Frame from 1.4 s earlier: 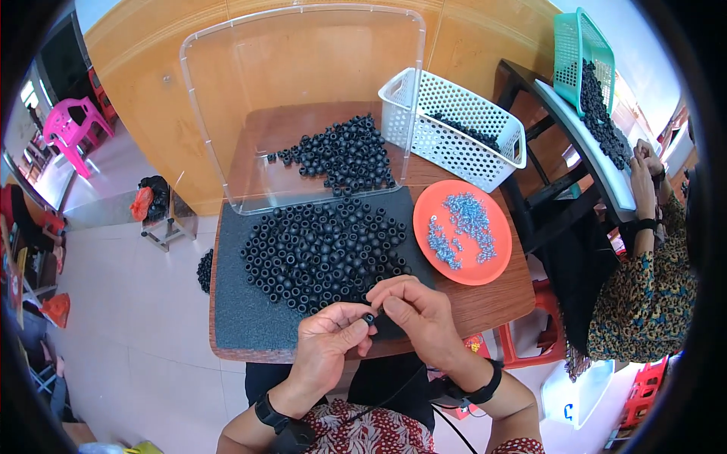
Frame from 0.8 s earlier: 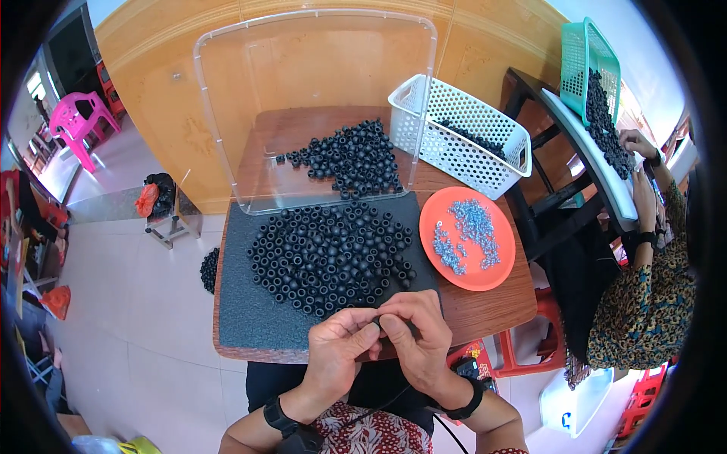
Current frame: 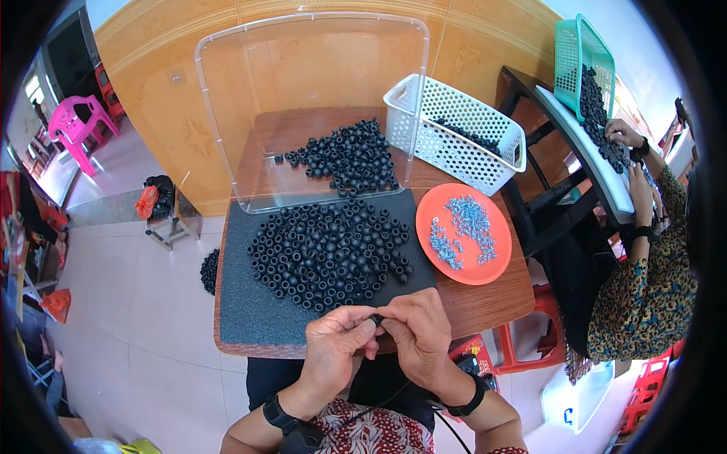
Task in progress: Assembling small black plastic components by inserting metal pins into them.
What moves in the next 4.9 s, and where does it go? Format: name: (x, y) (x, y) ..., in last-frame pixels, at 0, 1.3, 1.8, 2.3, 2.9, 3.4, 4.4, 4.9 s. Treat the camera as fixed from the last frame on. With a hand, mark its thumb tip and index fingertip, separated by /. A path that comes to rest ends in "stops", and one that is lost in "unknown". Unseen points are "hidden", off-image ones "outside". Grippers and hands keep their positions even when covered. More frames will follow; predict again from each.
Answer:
black plastic round cap: (376, 320) (383, 327) (384, 327) (387, 329) (386, 331) (403, 313) hidden hidden
left hand: (372, 322)/(377, 311) (378, 327)/(384, 319) (379, 329)/(386, 319) (382, 325)/(389, 321) (380, 330)/(391, 332) (384, 323)/(395, 321) (338, 198)/(337, 189) (342, 203)/(338, 199)
right hand: (387, 320)/(388, 310) (391, 327)/(394, 316) (396, 329)/(398, 321) (382, 341)/(392, 321) (385, 339)/(393, 322) (401, 316)/(408, 301) (486, 202)/(487, 196) (476, 260)/(469, 252)

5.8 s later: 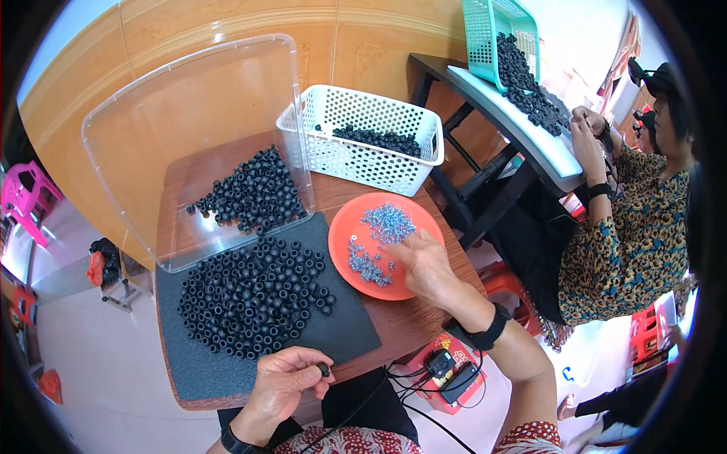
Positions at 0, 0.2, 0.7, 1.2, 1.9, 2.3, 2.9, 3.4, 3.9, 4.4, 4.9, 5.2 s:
black plastic round cap: (324, 369) (323, 369) (323, 371) (322, 371) (322, 371) (323, 367) (322, 364) (323, 355) (313, 353) stops
left hand: (317, 367)/(325, 361) (317, 370)/(325, 361) (317, 372)/(324, 363) (317, 372)/(323, 363) (317, 371)/(325, 363) (316, 368)/(324, 359) (315, 365)/(323, 356) (317, 357)/(324, 347) (315, 358)/(309, 342) stops
right hand: (409, 266)/(387, 255) (410, 263)/(393, 256) (405, 275)/(396, 270) (402, 275)/(399, 271) (396, 289)/(394, 284) (390, 303)/(396, 288) (391, 302)/(397, 293) (352, 354)/(353, 344) (329, 361)/(327, 348) (327, 358)/(325, 350) stops

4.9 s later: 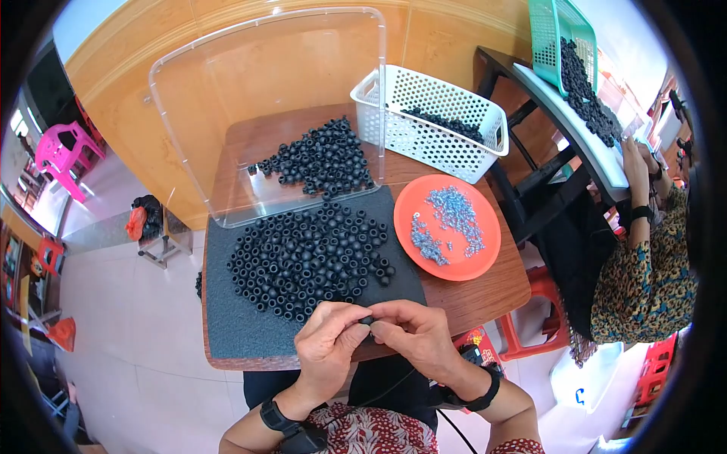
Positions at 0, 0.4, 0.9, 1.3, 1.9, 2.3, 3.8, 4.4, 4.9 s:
black plastic round cap: (367, 321) (365, 319) (364, 318) (368, 314) (373, 318) (370, 303) (386, 316) (370, 301) (372, 311)
left hand: (365, 325)/(365, 311) (368, 325)/(365, 312) (367, 322)/(363, 310) (368, 318)/(368, 309) (374, 322)/(369, 313) (364, 302)/(374, 298) (378, 317)/(388, 311) (358, 301)/(376, 299) (364, 311)/(378, 307)
right hand: (375, 327)/(372, 314) (376, 325)/(374, 317) (374, 324)/(372, 317) (379, 325)/(382, 316) (385, 323)/(384, 309) (390, 329)/(389, 309) (394, 317)/(400, 310) (396, 327)/(394, 313) (379, 339)/(377, 325)

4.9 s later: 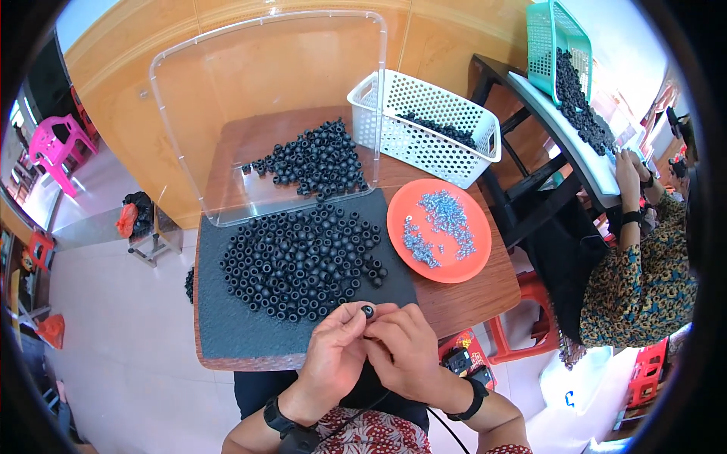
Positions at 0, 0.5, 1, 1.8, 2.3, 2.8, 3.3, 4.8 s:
black plastic round cap: (367, 311) (376, 322) (375, 323) (377, 329) (382, 329) (376, 320) (375, 325) hidden
left hand: (358, 311)/(372, 308) (365, 323)/(377, 315) (367, 325)/(376, 317) (373, 329)/(381, 322) (375, 328)/(383, 323) (364, 317)/(373, 317) (363, 324)/(378, 324) (317, 291)/(325, 287)
right hand: (373, 340)/(372, 325) (390, 331)/(393, 319) (388, 329)/(390, 319) (388, 332)/(387, 321) (394, 330)/(390, 318) (372, 340)/(377, 313) (378, 331)/(383, 310) (328, 200)/(322, 197)

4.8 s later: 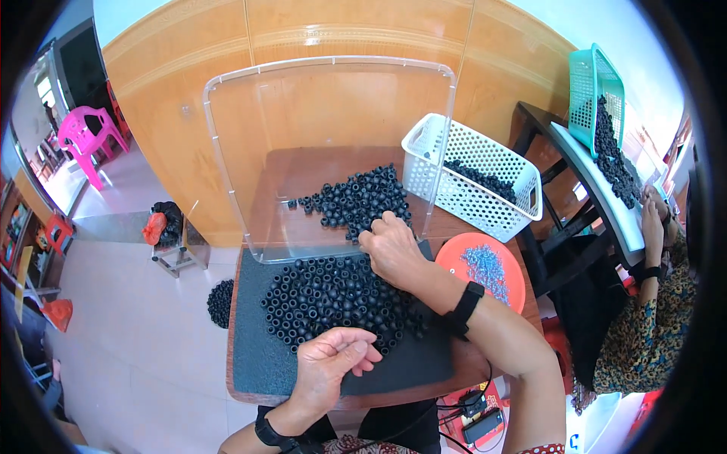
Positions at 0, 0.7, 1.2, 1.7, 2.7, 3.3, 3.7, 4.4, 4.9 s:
black plastic round cap: hidden (398, 350) (406, 364) (412, 377) hidden (412, 375) stops
left hand: (363, 342)/(369, 338) (387, 350)/(395, 346) (408, 366)/(412, 357) (410, 379)/(415, 368) unknown
right hand: (375, 248)/(369, 245) (402, 358)/(402, 346) (421, 373)/(422, 362) (440, 368)/(441, 360) (476, 316)/(477, 312) stops

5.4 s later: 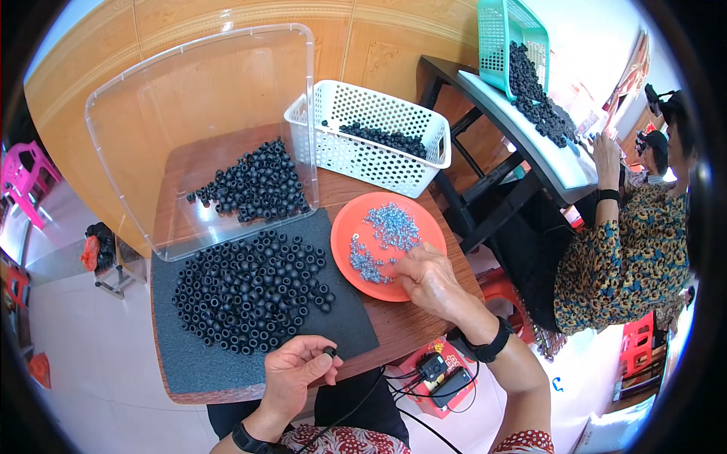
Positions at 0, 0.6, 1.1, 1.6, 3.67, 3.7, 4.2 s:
black plastic round cap: (331, 352) (329, 351) (329, 347) (326, 341) (314, 350) stops
small metal pin: hidden hidden (359, 308) (333, 344) (315, 350) stops
left hand: (329, 356)/(329, 347) (328, 355)/(328, 347) (327, 351)/(329, 341) (321, 344)/(327, 334) (304, 352)/(316, 342) (304, 352)/(316, 343) (311, 353)/(321, 345)
right hand: (404, 275)/(400, 274) (410, 277)/(410, 274) (373, 312)/(375, 306) (346, 346)/(344, 339) (257, 219)/(243, 216) (255, 219)/(244, 216) (252, 226)/(250, 220)

